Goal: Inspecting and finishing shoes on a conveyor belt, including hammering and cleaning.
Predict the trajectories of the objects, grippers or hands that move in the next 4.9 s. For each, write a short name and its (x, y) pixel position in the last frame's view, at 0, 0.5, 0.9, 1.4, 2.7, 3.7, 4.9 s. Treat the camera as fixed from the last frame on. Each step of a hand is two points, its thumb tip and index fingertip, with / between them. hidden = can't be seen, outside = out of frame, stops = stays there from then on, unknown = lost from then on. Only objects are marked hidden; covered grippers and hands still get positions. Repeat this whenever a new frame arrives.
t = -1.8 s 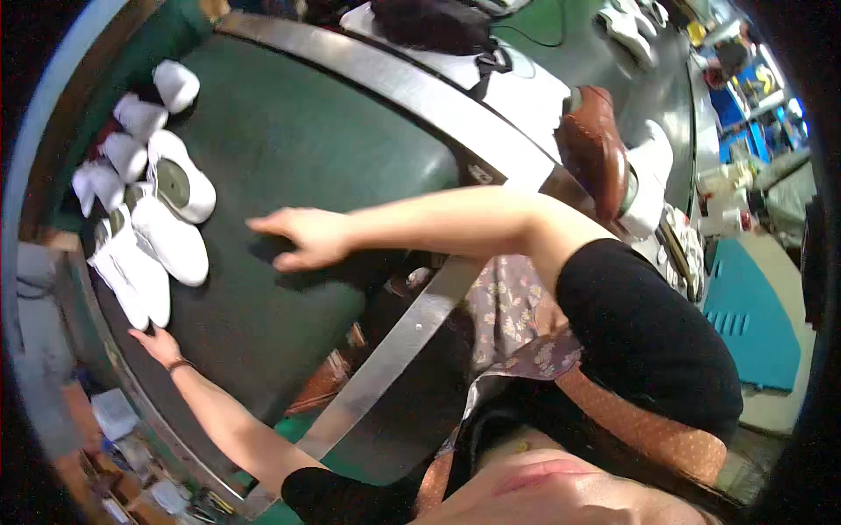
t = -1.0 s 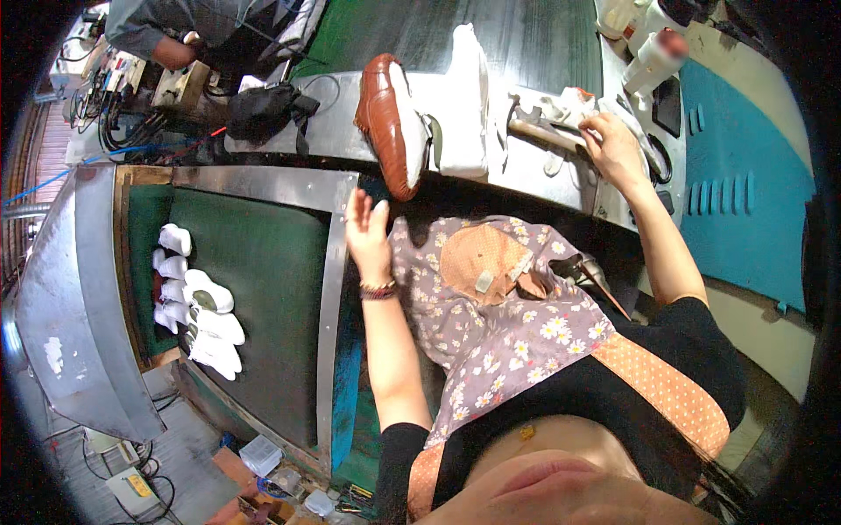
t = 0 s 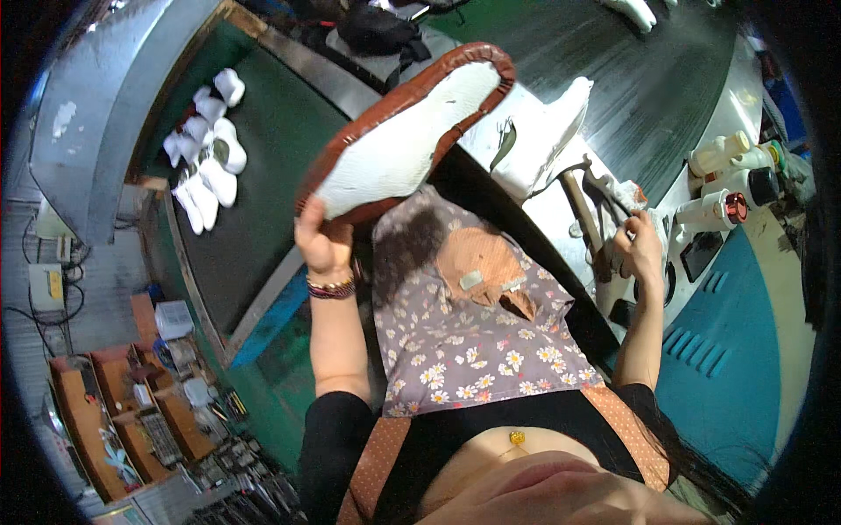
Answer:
brown leather shoe: (401, 135) (380, 263) (428, 281) (440, 280) (427, 276) (435, 282) (441, 292)
black lasting pliers: (608, 199) (638, 198) (563, 201) (468, 230) (415, 262) (430, 269) (404, 257)
left hand: (311, 198)/(320, 171) (384, 200)/(391, 204) (417, 251)/(435, 248) (463, 311)/(411, 276) (444, 278)/(408, 245) (453, 293)/(429, 249) (434, 274)/(438, 258)
right hand: (621, 232)/(627, 229) (656, 223)/(633, 220) (591, 213)/(579, 207) (508, 239)/(508, 240) (473, 261)/(480, 252) (488, 268)/(503, 269) (459, 268)/(477, 269)

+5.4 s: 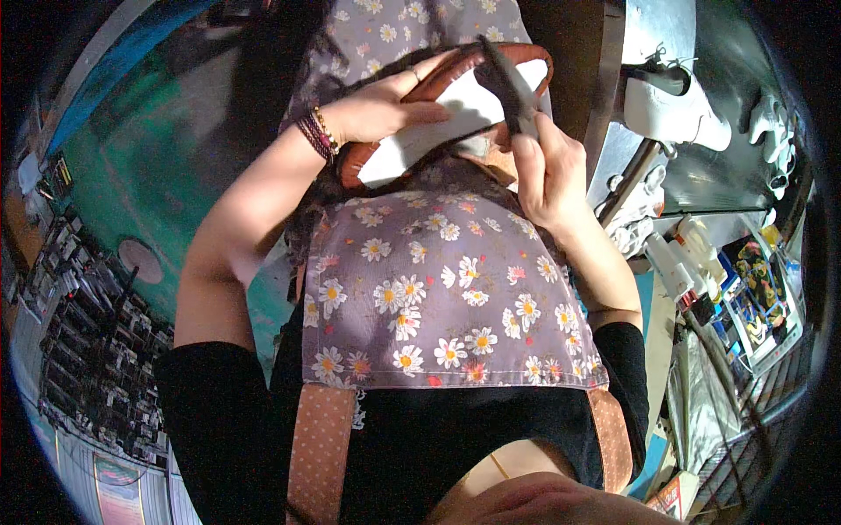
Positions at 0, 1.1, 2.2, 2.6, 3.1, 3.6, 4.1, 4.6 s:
brown leather shoe: (447, 118) (445, 102) (401, 69) (405, 95) (406, 71) (439, 61) (462, 85) (467, 93)
black lasting pliers: (510, 92) (489, 66) (729, 199) (652, 112) (588, 124) (518, 145) (602, 160) (559, 96)
left hand: (449, 116)/(456, 55) (451, 119)/(462, 77) outside (339, 13)/(422, 16) outside/(419, 2) (360, 19)/(455, 12) (397, 52)/(462, 18) (398, 55)/(473, 38)
right hand: (506, 135)/(523, 140) (492, 123)/(509, 131) (657, 188)/(682, 161) (569, 159)/(631, 91) (528, 153)/(589, 126) (497, 166)/(532, 147) (511, 151)/(596, 133) (491, 172)/(541, 104)

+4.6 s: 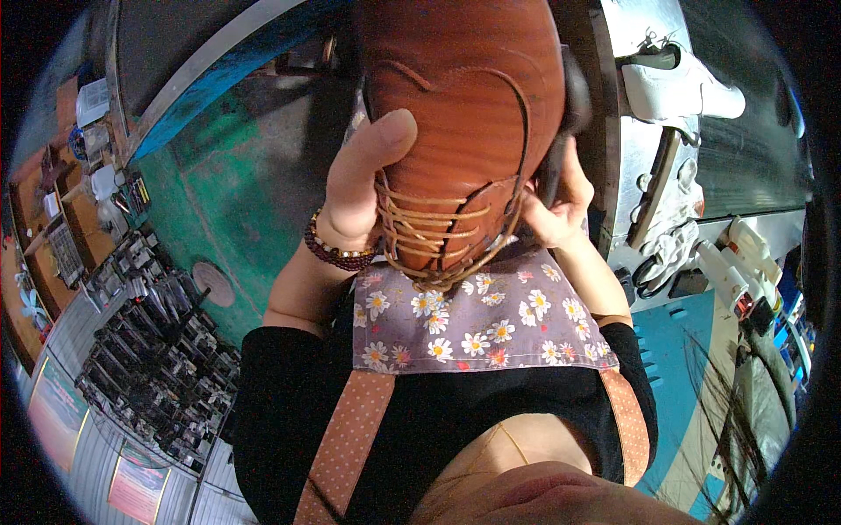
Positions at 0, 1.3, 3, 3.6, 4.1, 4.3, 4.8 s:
brown leather shoe: (460, 131) (474, 132) (514, 142) (531, 150) (539, 171) (538, 155) (475, 134)
black lasting pliers: (566, 118) (567, 117) hidden hidden hidden hidden (552, 148)
left hand: (396, 116)/(467, 86) (473, 137)/(461, 80) (518, 210)/(475, 84) (506, 235)/(484, 87) (491, 242)/(500, 103) (490, 239)/(499, 92) (466, 98)/(471, 61)
right hand: (520, 197)/(551, 129) (530, 183)/(542, 103) unknown

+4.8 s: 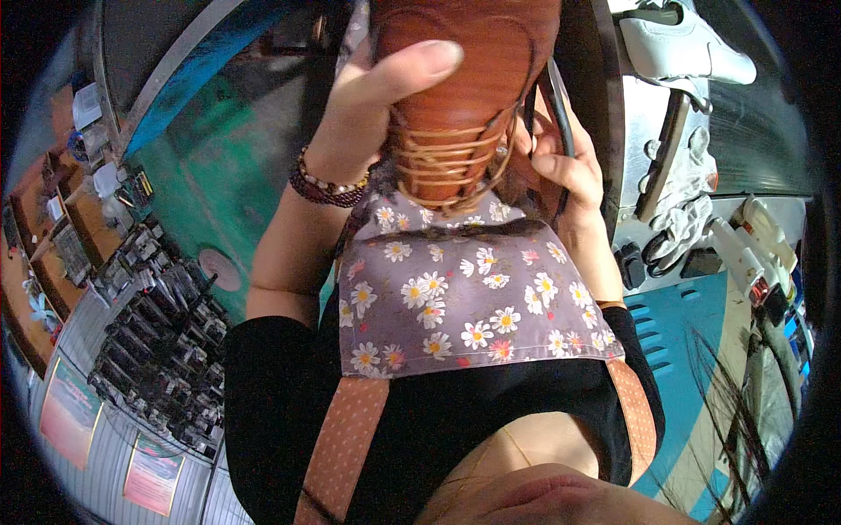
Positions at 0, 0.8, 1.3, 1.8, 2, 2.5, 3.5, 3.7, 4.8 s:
brown leather shoe: (460, 92) (404, 124) (401, 104) (379, 85) (349, 64) hidden outside hidden hidden
black lasting pliers: (555, 112) (547, 97) (486, 68) (655, 26) (454, 29) (471, 49) (442, 41) (438, 45) (658, 110)
left hand: (447, 54)/(455, 19) (311, 41)/(394, 18) (303, 47)/(402, 22) (286, 49)/(381, 26) (281, 51)/(381, 11) unknown
right hand: (538, 163)/(521, 77) (525, 154)/(539, 78) (520, 126)/(524, 56) (527, 96)/(564, 10) (493, 86)/(464, 12) (474, 85)/(476, 35) (463, 81)/(453, 37) (456, 82)/(448, 39) (612, 122)/(652, 96)

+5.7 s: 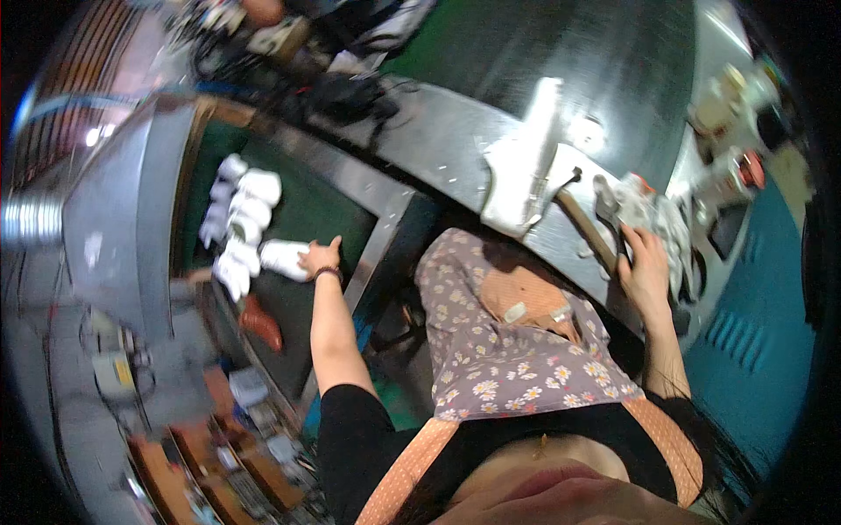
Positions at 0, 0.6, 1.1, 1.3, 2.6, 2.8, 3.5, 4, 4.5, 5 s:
brown leather shoe: (260, 323) (260, 323) (260, 323) (260, 323) (260, 323) (260, 323) (260, 323) (311, 318) (274, 326) (223, 313)
wooden-handled hammer: (586, 230) (558, 223) (591, 182) (605, 156) (597, 207) (595, 208) hidden hidden hidden hidden
white lace-up shoe: (288, 259) (268, 270) (264, 316) (334, 347) (423, 325) (390, 339) (358, 296) (377, 309) stops
left hand: (326, 247)/(306, 244) (284, 278)/(270, 275) (262, 378)/(258, 358) (275, 373)/(278, 358) (408, 337)/(427, 312) (371, 355)/(385, 323) (342, 294)/(330, 297) (350, 333)/(316, 345) (289, 325)/(300, 320) (233, 311)/(230, 314)
right hand: (624, 256)/(624, 224) (577, 248)/(569, 216) (603, 201)/(602, 171) (610, 181)/(615, 157) (604, 212)/(596, 196) (587, 199)/(579, 188) (491, 302)/(481, 297) (474, 301)/(475, 285) (455, 296)/(456, 280) (442, 288)/(440, 275)

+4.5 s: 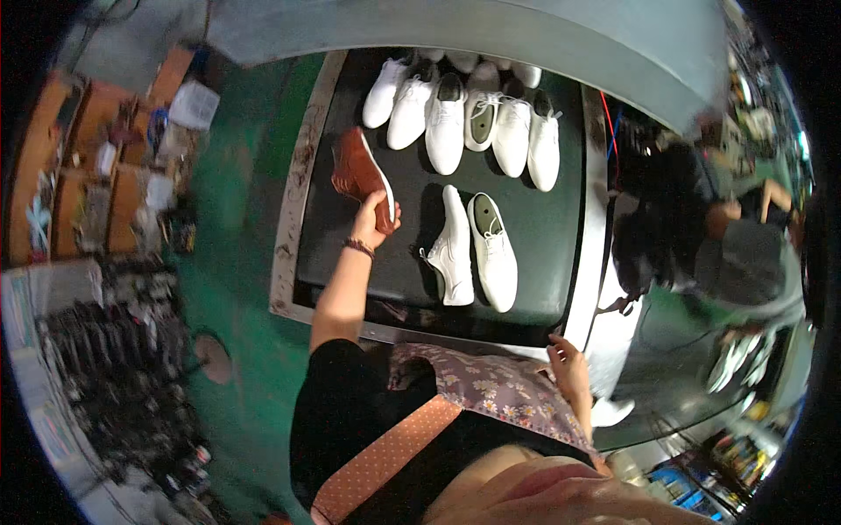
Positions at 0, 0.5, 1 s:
brown leather shoe: (364, 175) (310, 84) (384, 36)
left hand: (381, 192)/(387, 195) (329, 105)/(316, 100) (367, 66)/(361, 62)
right hand: (550, 349)/(552, 339) (542, 333)/(543, 322) (540, 303)/(542, 297)

